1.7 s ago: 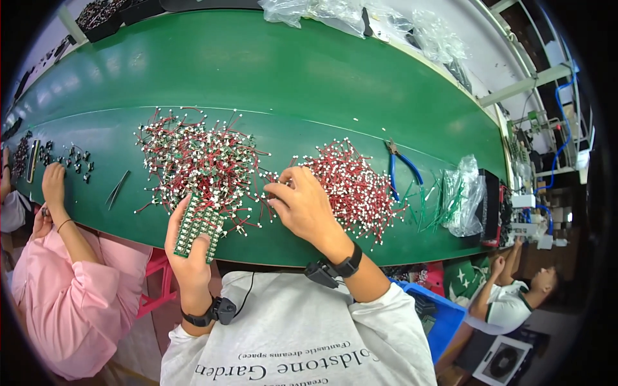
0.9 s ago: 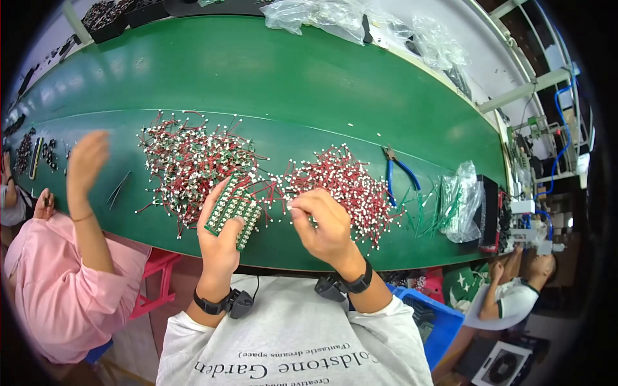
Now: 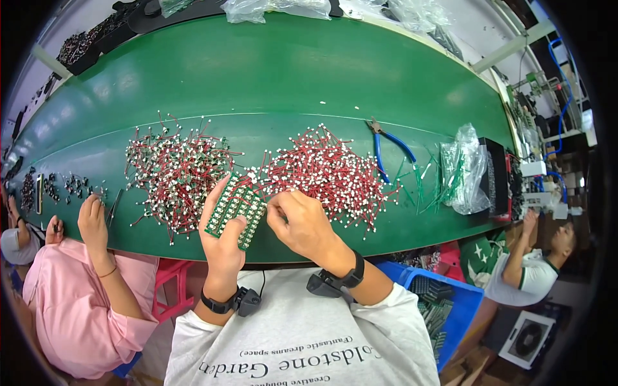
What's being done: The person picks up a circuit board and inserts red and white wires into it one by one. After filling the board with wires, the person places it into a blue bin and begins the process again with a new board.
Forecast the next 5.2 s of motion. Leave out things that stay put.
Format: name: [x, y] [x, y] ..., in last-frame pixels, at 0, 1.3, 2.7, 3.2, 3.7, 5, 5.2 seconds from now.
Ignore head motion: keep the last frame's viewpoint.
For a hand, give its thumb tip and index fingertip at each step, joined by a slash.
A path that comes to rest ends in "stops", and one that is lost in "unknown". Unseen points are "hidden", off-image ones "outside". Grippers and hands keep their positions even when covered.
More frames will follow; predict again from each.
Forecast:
green circuit board panel: [236, 211] [217, 217] [225, 219] [231, 214] [234, 217] [229, 220] [205, 221]
red wire with white connectors: [267, 203] [250, 207] [238, 205] [255, 207] [257, 215] [252, 220] hidden
left hand: [242, 220]/[229, 177] [223, 226]/[213, 184] [231, 225]/[218, 186] [244, 225]/[228, 186] [241, 228]/[232, 192] [234, 230]/[226, 196] [212, 227]/[193, 195]
right hand: [274, 208]/[276, 207] [259, 209]/[259, 203] [239, 207]/[241, 201] [250, 205]/[250, 199] [252, 210]/[252, 204] [245, 203]/[249, 206] [259, 196]/[258, 188]

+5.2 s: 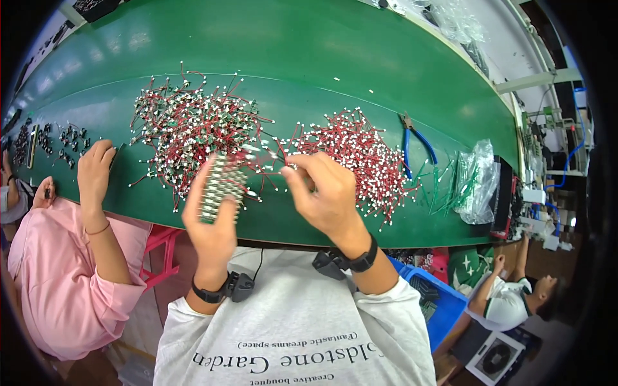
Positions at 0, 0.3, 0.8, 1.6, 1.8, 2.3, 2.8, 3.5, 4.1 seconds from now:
green circuit board panel: [222, 189] [196, 196] [196, 192] [238, 156] [248, 155] [257, 163] [259, 164] [268, 161] [263, 165]
red wire with white connectors: hidden [260, 183] [276, 173] [280, 147] [280, 145] [287, 147] [291, 157] [295, 162] [298, 161]
left hand: [229, 197]/[213, 158] [201, 202]/[182, 162] [202, 200]/[182, 161] [247, 167]/[230, 122] [260, 165]/[241, 118] [271, 172]/[254, 125] [273, 178]/[260, 131] [274, 176]/[269, 125] [269, 177]/[263, 127]
right hand: [289, 170]/[291, 162] [275, 189]/[265, 182] [281, 176]/[281, 172] [293, 147]/[281, 143] [287, 152]/[282, 141] [291, 149]/[290, 143] [286, 156]/[285, 150] [285, 157]/[289, 153] [284, 154]/[286, 148]

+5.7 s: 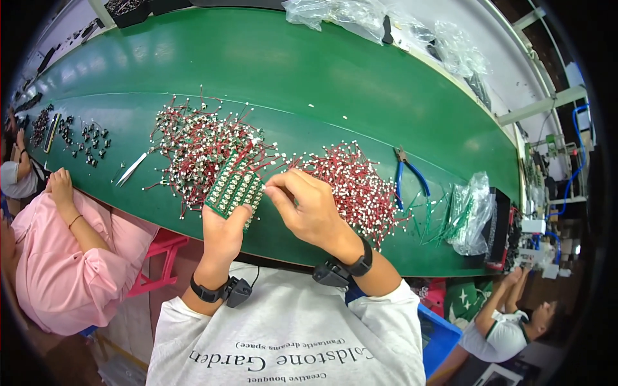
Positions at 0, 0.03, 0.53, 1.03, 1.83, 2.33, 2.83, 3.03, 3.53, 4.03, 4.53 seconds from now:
green circuit board panel: [235, 189] [236, 189] [247, 189] [250, 190] [201, 185] [205, 186] [232, 182] [241, 181] [246, 183] [248, 183] [253, 189]
red wire with white connectors: hidden hidden hidden hidden hidden [286, 171] [281, 177] [273, 184] [277, 178] [277, 174] [281, 189]
left hand: [247, 204]/[244, 176] [249, 205]/[245, 176] [260, 209]/[249, 170] [256, 211]/[256, 168] [211, 199]/[206, 179] [215, 201]/[209, 177] [245, 198]/[240, 167] [254, 197]/[251, 171] [261, 199]/[256, 173] [262, 201]/[252, 164] [262, 209]/[252, 161]
right hand: [273, 192]/[272, 189] [272, 190]/[272, 186] [270, 185]/[272, 176] [275, 186]/[274, 179] [286, 178]/[290, 167] [301, 167]/[301, 165] [298, 182]/[296, 177] [276, 189]/[279, 181] [280, 183]/[284, 175] stops

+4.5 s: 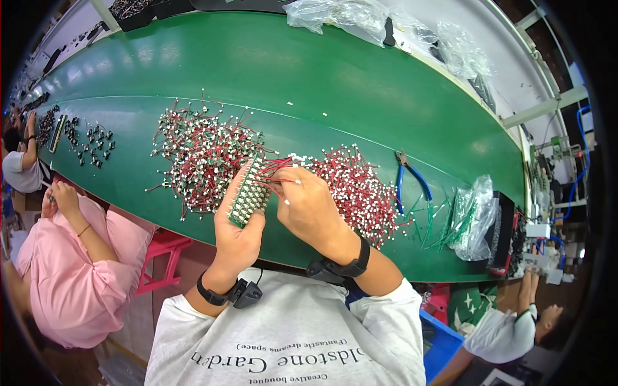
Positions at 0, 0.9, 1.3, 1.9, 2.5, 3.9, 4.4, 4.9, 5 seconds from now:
green circuit board panel: [249, 192] [199, 190] [212, 191] [226, 193] [238, 197] [194, 192] [209, 187] stops
red wire with white connectors: hidden [281, 214] [257, 193] [260, 189] [265, 195] hidden hidden hidden hidden
left hand: [258, 211]/[248, 164] [210, 205]/[201, 177] [224, 207]/[216, 173] [239, 207]/[229, 178] [249, 212]/[233, 169] [206, 207]/[198, 177] [220, 203]/[213, 171] stops
right hand: [278, 189]/[277, 179] [289, 213]/[285, 208] [266, 197]/[265, 191] [262, 195]/[267, 188] [267, 199]/[269, 191] [305, 177]/[304, 171] [322, 180]/[321, 176] [304, 186]/[305, 179] [306, 181]/[307, 177]

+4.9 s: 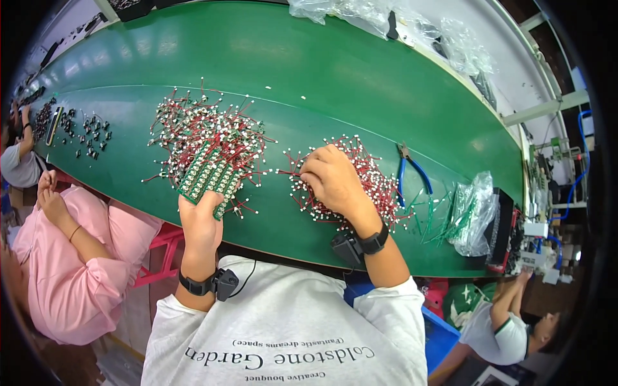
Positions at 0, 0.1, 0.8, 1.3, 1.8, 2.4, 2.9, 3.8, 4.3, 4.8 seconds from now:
green circuit board panel: [210, 179] [209, 180] [235, 169] [255, 173] [249, 173] [254, 174] [263, 174] [275, 176] [245, 169] [210, 183]
red wire with white connectors: [290, 173] [288, 173] [274, 187] [279, 168] [272, 170] [277, 172] [285, 180] [302, 176] hidden hidden
left hand: [219, 195]/[212, 162] [219, 194]/[213, 161] [247, 185]/[242, 153] [269, 193]/[257, 152] [263, 193]/[253, 153] [265, 194]/[254, 151] [269, 192]/[263, 150] [279, 198]/[265, 149] [251, 189]/[242, 146] [220, 196]/[207, 156]
right hand: [304, 177]/[305, 170] [307, 172]/[307, 167] [283, 183]/[281, 175] [281, 165]/[292, 163] [271, 179]/[275, 170] [275, 173]/[277, 165] [280, 176]/[281, 169] [290, 168]/[287, 163] [287, 170]/[294, 156] [281, 196]/[280, 190]

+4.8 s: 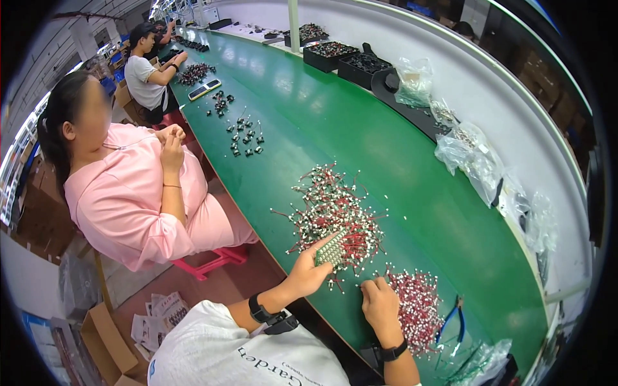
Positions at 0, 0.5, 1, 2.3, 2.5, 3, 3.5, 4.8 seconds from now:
green circuit board panel: [330, 251] [334, 252] [333, 258] [349, 301] [346, 299] [349, 306] [346, 310] [364, 293]
red wire with white connectors: hidden [355, 280] [369, 277] hidden hidden hidden hidden hidden
left hand: [331, 264]/[340, 232] [335, 266]/[345, 236] [331, 274]/[345, 244] [331, 310]/[360, 295] [330, 310]/[360, 295] [335, 313]/[362, 299] [338, 313]/[357, 307] [360, 312]/[379, 287]
right hand: [363, 290]/[366, 286] [359, 287]/[361, 283] [378, 282]/[381, 278] [394, 320]/[394, 315] [394, 319]/[392, 314] [396, 317]/[399, 308] [385, 337]/[386, 330] [379, 318]/[384, 317]

